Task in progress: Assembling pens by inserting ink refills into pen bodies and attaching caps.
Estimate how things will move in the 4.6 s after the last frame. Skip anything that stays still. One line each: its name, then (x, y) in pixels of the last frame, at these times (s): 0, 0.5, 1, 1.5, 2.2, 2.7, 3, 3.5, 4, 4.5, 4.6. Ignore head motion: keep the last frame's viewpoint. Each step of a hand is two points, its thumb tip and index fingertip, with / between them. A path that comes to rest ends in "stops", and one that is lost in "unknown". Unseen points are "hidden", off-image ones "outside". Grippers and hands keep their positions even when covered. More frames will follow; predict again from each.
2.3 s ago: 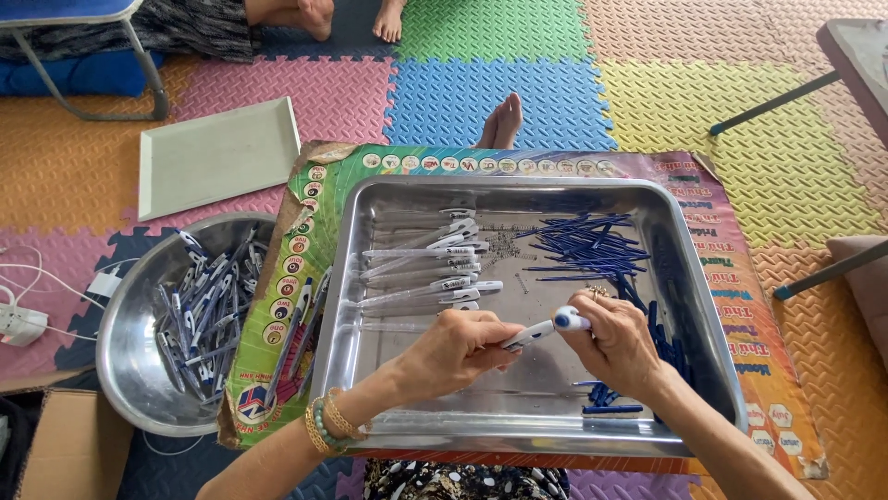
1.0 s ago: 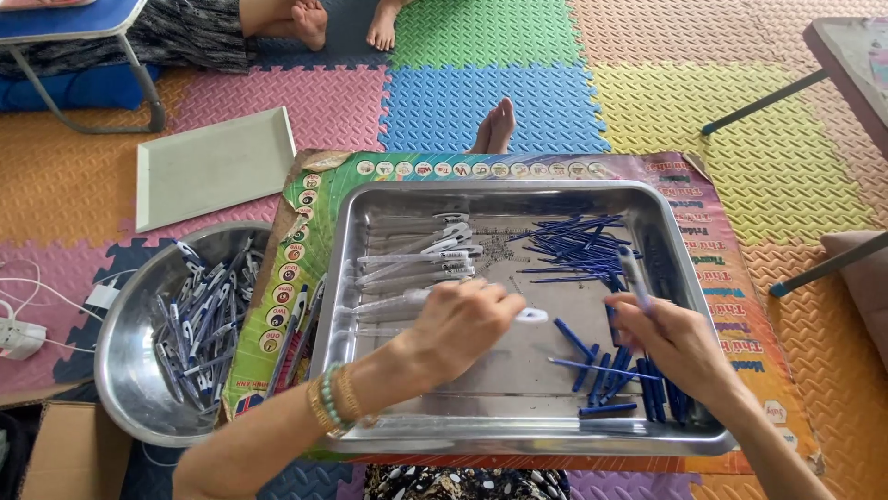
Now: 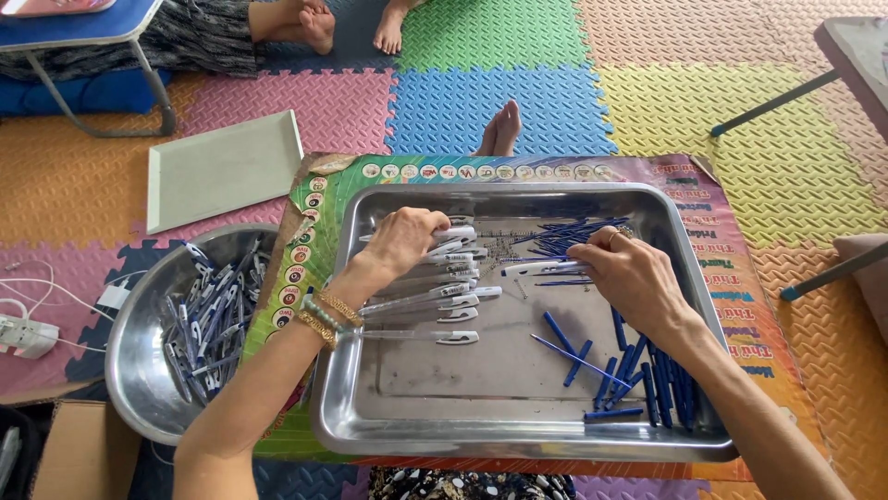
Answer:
white and blue retractable pen: (552, 268) (600, 250) (634, 242) (592, 270) (652, 274) (638, 292) (644, 308) (625, 312) stops
clear pen body with white clip: (289, 336) (289, 336) (291, 338) (293, 341) (248, 303) (490, 333) (497, 332) (503, 332) stops
left hand: (430, 233)/(447, 226) (498, 264)/(500, 262) (342, 274)/(342, 242) (306, 322)/(297, 290) (255, 307)/(247, 266) (496, 331)/(509, 283) (502, 328)/(517, 292) (507, 330)/(524, 295) stops
right hand: (585, 267)/(574, 255) (607, 257)/(602, 247) (638, 258)/(637, 236) (611, 281)/(610, 271) (645, 308)/(633, 308) (561, 314)/(557, 299) (566, 314)/(568, 301) (541, 318)/(542, 308) stops

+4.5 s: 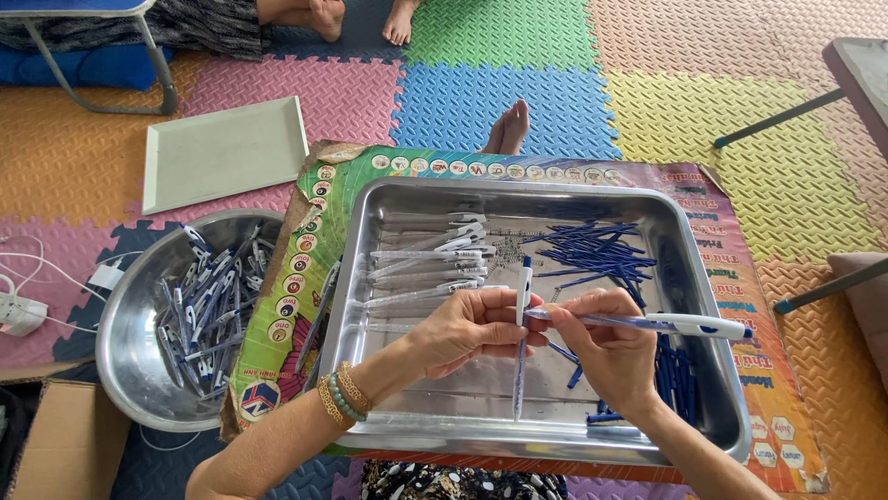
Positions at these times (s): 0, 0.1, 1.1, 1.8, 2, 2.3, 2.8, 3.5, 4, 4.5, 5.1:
white and blue retractable pen: (641, 322) (642, 322) (625, 297) (636, 321) (634, 321) (631, 323) (612, 366) (697, 209) (632, 276) (647, 254) (618, 247)
clear pen body with white clip: (520, 336) (521, 335) (527, 332) (522, 336) (521, 333) (521, 333) (512, 339) (498, 368) (497, 300) (475, 232) (426, 315)
thin blue ink refill: hidden hidden hidden hidden hidden hidden hidden (590, 275) (579, 269) (569, 263) hidden
left hand: (521, 333)/(537, 302) (522, 333)/(535, 300) (531, 329)/(532, 298) (520, 330)/(539, 299) (523, 330)/(538, 298) (523, 327)/(533, 297) (521, 331)/(533, 302) (506, 370)/(535, 342) (520, 300)/(530, 301) (489, 249)/(502, 244) (430, 306)/(438, 309)
right hand: (553, 319)/(559, 311) (549, 318)/(557, 310) (576, 301)/(582, 294) (559, 316)/(565, 307) (553, 317)/(559, 309) (546, 317)/(556, 314) (544, 334)/(542, 334) (650, 236)/(641, 250) (608, 291)/(587, 288) (616, 280)/(605, 272) (623, 258)/(611, 237)

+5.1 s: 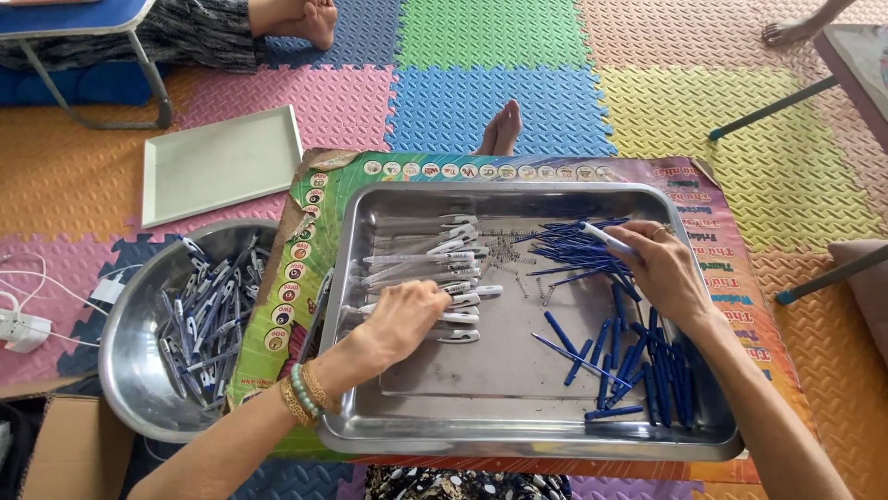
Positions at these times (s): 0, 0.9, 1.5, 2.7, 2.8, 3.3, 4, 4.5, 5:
white and blue retractable pen: (613, 242) (636, 253) (695, 291) (627, 343) (628, 341) (619, 340) (623, 281) (755, 222) (719, 264)
clear pen body with white clip: (315, 319) (314, 328) (305, 321) (509, 329) (508, 329) (507, 329) (504, 357) (484, 355) (444, 263)
thin blue ink refill: hidden hidden hidden hidden hidden hidden hidden (595, 290) (605, 345)
blue pen plunger tube: hidden hidden hidden hidden hidden hidden hidden (667, 260) (653, 312)
left hand: (427, 306)/(435, 309) (330, 319)/(327, 303) (306, 333)/(307, 317) (511, 334)/(528, 302) (511, 337)/(526, 304) (515, 328)/(522, 299) (516, 352)/(532, 330) (497, 358)/(517, 330) (465, 267)/(462, 273)
right hand: (619, 253)/(607, 233) (626, 261)/(618, 252) (655, 288)/(626, 308) (540, 327)/(555, 321) (538, 327)/(554, 322) (538, 321)/(542, 318) (568, 294)/(555, 292) (692, 237)/(681, 260) (677, 283)/(671, 305)

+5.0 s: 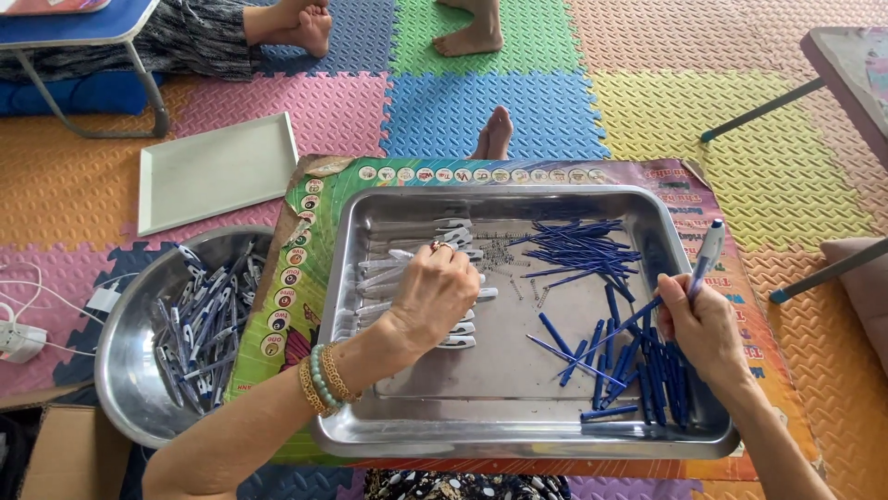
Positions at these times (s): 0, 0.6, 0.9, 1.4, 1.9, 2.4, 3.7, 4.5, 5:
white and blue retractable pen: (703, 264) (733, 264) (718, 272) (678, 319) (690, 329) (676, 325) (571, 296) (545, 315) (674, 284)
clear pen body with white clip: (437, 268) (415, 265) (415, 264) (415, 264) (415, 264) (415, 264) hidden hidden hidden
clear pen body with white clip: hidden hidden hidden hidden hidden (309, 351) (493, 300) (498, 392) (515, 348)
thin blue ink refill: (597, 346) (591, 328) (582, 326) (571, 307) (561, 290) (561, 290) hidden hidden hidden
left hand: (457, 272)/(455, 278) (421, 278)/(431, 271) (536, 346)/(543, 328) (539, 259)/(537, 255) (323, 314)/(322, 288) (324, 337)/(324, 316) (501, 317)/(495, 291) (522, 380)/(547, 353) (517, 342)/(535, 302)
right hand: (664, 283)/(659, 305) (682, 273)/(673, 290) (663, 281)/(654, 292) (668, 342)/(665, 320) (669, 344)/(660, 328) (655, 341)/(652, 331) (548, 340)/(532, 318) (551, 346)/(556, 340) (631, 280)/(594, 298)

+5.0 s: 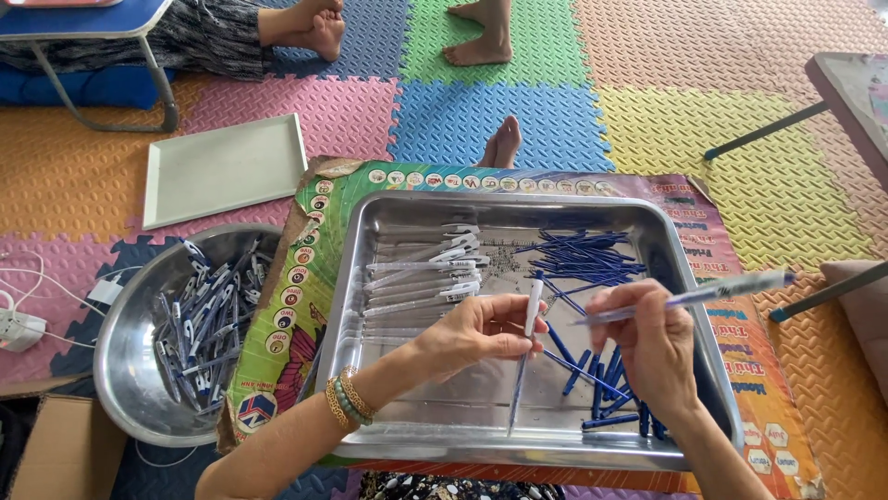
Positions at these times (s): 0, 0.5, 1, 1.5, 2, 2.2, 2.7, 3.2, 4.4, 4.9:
white and blue retractable pen: (687, 297) (644, 327) (634, 326) (672, 335) (672, 227) (764, 238) (641, 261) (629, 246) hidden hidden
clear pen body with white clip: (524, 354) (524, 349) (521, 350) (520, 354) (512, 384) (501, 382) (497, 372) (476, 255) hidden hidden
blue pen plunger tube: hidden hidden hidden hidden (615, 267) (673, 270) hidden hidden hidden hidden
left hand: (527, 348)/(546, 309) (524, 347)/(546, 314) (528, 339)/(537, 308) (531, 346)/(546, 315) (523, 378)/(553, 320) (512, 373)/(547, 323) (508, 371)/(545, 319) (489, 263)/(499, 264) (329, 325)/(328, 296) (329, 327)/(324, 315)
right hand: (644, 291)/(606, 307) (555, 332)/(575, 318) (549, 324)/(556, 318) (584, 312)/(574, 307) (634, 254)/(617, 270) (709, 249)/(700, 260) (614, 285)/(600, 288) (615, 255)/(610, 258) unknown

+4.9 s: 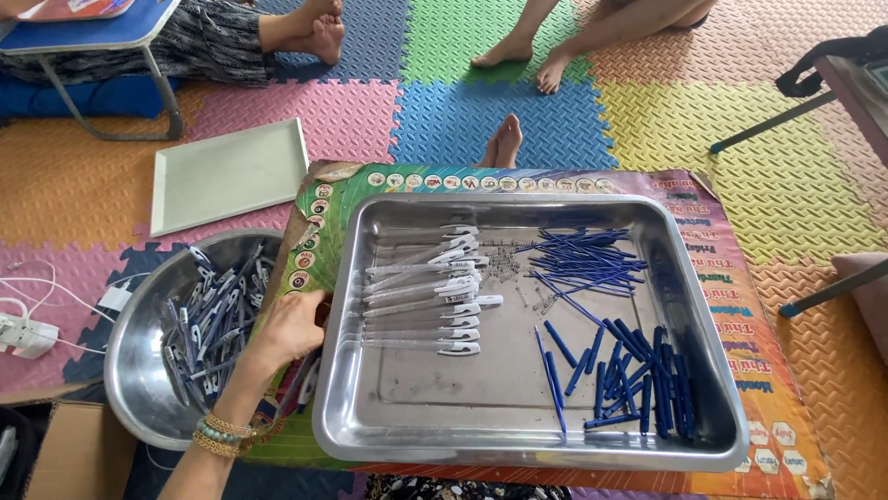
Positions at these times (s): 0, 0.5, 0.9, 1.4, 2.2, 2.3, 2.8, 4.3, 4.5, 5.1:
white and blue retractable pen: hidden (659, 413) (536, 336) (633, 307) (630, 324) (630, 323) (569, 424) (668, 311) (640, 278) (674, 278)
clear pen body with white clip: (302, 364) (269, 339) (478, 318) (515, 336) (520, 347) (520, 347) (513, 346) (501, 371) (531, 310) (514, 271)
left hand: (332, 328)/(327, 316) (289, 307)/(289, 303) (470, 295)/(488, 278) (518, 338)/(525, 284) (525, 353)/(543, 314) (526, 354)/(544, 313) (526, 340)/(529, 304) (521, 371)/(557, 319) (533, 312)/(553, 307) (519, 268)/(528, 272)

